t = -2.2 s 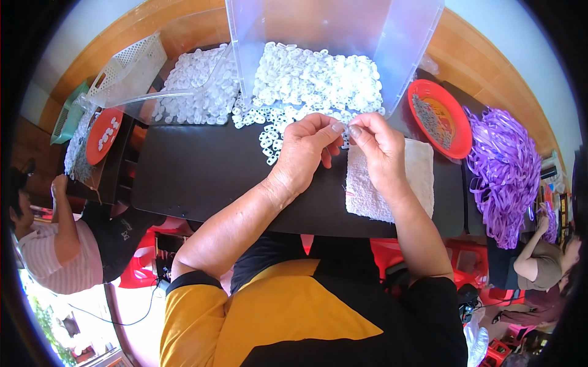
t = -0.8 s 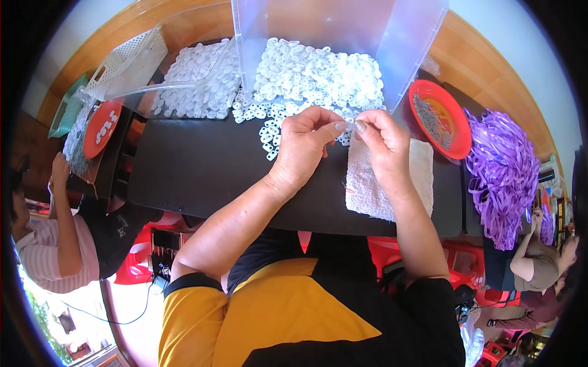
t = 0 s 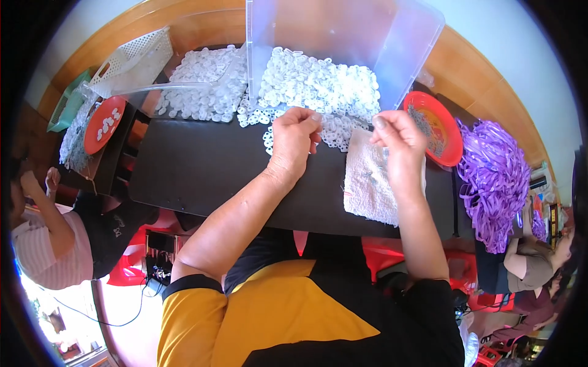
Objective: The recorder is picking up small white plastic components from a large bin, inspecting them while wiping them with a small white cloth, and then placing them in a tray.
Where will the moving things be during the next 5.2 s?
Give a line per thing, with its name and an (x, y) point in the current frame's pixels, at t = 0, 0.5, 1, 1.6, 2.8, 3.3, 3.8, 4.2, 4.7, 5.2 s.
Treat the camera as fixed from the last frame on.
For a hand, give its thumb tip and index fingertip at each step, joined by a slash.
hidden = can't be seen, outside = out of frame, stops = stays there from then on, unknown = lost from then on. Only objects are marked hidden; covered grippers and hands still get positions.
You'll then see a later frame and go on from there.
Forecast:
small white plastic housing: (318, 117) (311, 110) (305, 105) (299, 102) (324, 120) (331, 125) (341, 132) (345, 134) (348, 135) (354, 140)
small white plastic insert: (342, 108) (336, 96) (323, 98) (321, 98) (370, 146) (370, 146) (360, 148) (361, 132) (354, 134) (360, 136)
left hand: (321, 117)/(321, 120) (313, 109)/(313, 113) (305, 105)/(305, 109) (298, 102)/(299, 106) (322, 118)/(321, 122) (330, 125)/(329, 129) (338, 131)/(337, 135) (344, 133)/(343, 137) (345, 133)/(344, 139) (352, 139)/(350, 141)
right hand: (376, 119)/(373, 120) (341, 99)/(338, 91) (329, 101)/(325, 95) (333, 99)/(323, 97) (397, 143)/(394, 143) (375, 145)/(378, 145) (368, 151)/(370, 146) (366, 133)/(364, 135) (358, 133)/(357, 135) (362, 136)/(360, 138)

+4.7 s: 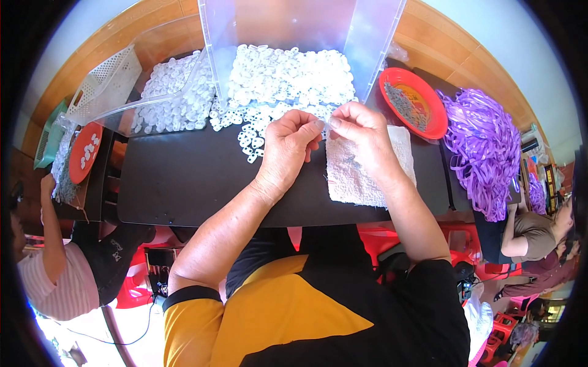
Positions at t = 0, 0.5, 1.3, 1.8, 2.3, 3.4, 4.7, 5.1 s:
small white plastic housing: (322, 123) (330, 127) (296, 122) (296, 120) (326, 129) (320, 135) (286, 99) (286, 100)
small white plastic insert: (328, 121) (335, 122) (299, 117) (303, 116) (335, 122) (324, 132) (305, 149) (303, 149)
left hand: (318, 122)/(319, 128) (326, 126)/(325, 129) (294, 120)/(296, 125) (293, 117)/(294, 121) (320, 128)/(320, 129) (320, 136)/(316, 141) (283, 101)/(291, 104) (283, 101)/(289, 105)
right hand: (332, 119)/(331, 122) (337, 122)/(335, 123) (298, 122)/(301, 121) (304, 119)/(308, 119) (335, 123)/(333, 124) (325, 131)/(327, 135) (317, 152)/(315, 149) (315, 150)/(312, 147)

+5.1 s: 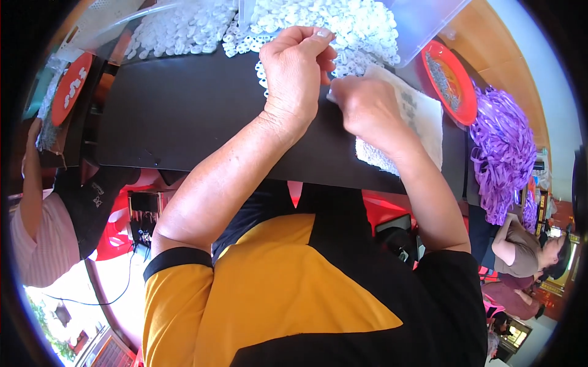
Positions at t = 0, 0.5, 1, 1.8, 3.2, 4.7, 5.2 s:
small white plastic housing: (330, 34) (365, 74) (377, 95) hidden hidden hidden hidden
small white plastic insert: (331, 95) (374, 72) (377, 84) hidden hidden hidden hidden
small white plastic insert: hidden hidden hidden hidden (337, 86) (344, 68) (366, 54)
small white plastic housing: hidden hidden hidden hidden hidden (335, 92) (344, 80)
left hand: (327, 34)/(332, 40) (363, 80)/(367, 65) (379, 100)/(376, 83) outside (332, 88)/(338, 80) (337, 63)/(331, 74) (325, 94)/(312, 84)
right hand: (345, 99)/(341, 95) (379, 70)/(380, 85) (386, 80)/(380, 92) (433, 69)/(420, 76) (416, 112)/(419, 110) (356, 68)/(358, 64) (373, 58)/(376, 57)

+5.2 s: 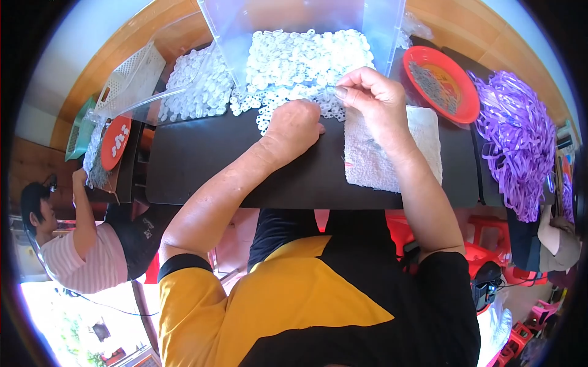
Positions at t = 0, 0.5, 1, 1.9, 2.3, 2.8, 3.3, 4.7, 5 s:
small white plastic housing: (322, 117) (327, 105) (332, 94) (331, 93) (331, 96) (328, 100) (331, 100) hidden hidden
left hand: (322, 130)/(309, 123) (317, 131)/(314, 125) (330, 101)/(327, 90) (327, 94)/(329, 97) (328, 95)/(330, 99) (327, 98)/(329, 104) (329, 101)/(328, 104) (292, 74)/(295, 77) (290, 74)/(297, 75)
right hand: (340, 90)/(343, 88) (340, 91)/(340, 89) (342, 87)/(346, 88) (342, 91)/(345, 88) (341, 96)/(343, 92) (337, 98)/(338, 99) (339, 98)/(343, 98) (341, 101)/(338, 97) (332, 100)/(331, 95)

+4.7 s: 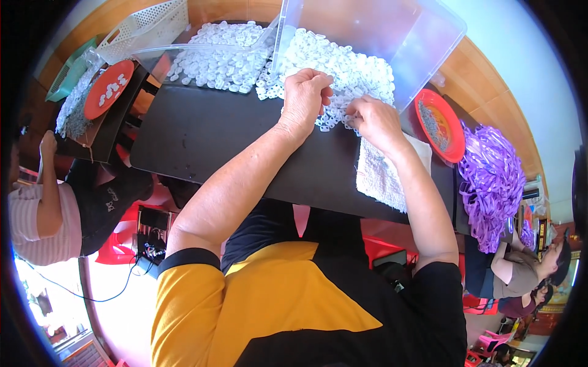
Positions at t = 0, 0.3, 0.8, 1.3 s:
left hand: (330, 80)/(330, 83) (328, 80)/(332, 83) (328, 78)/(336, 83) (335, 83)/(342, 87)
right hand: (357, 118)/(355, 113) (354, 115)/(354, 110) (324, 110)/(321, 104) (325, 116)/(324, 113)

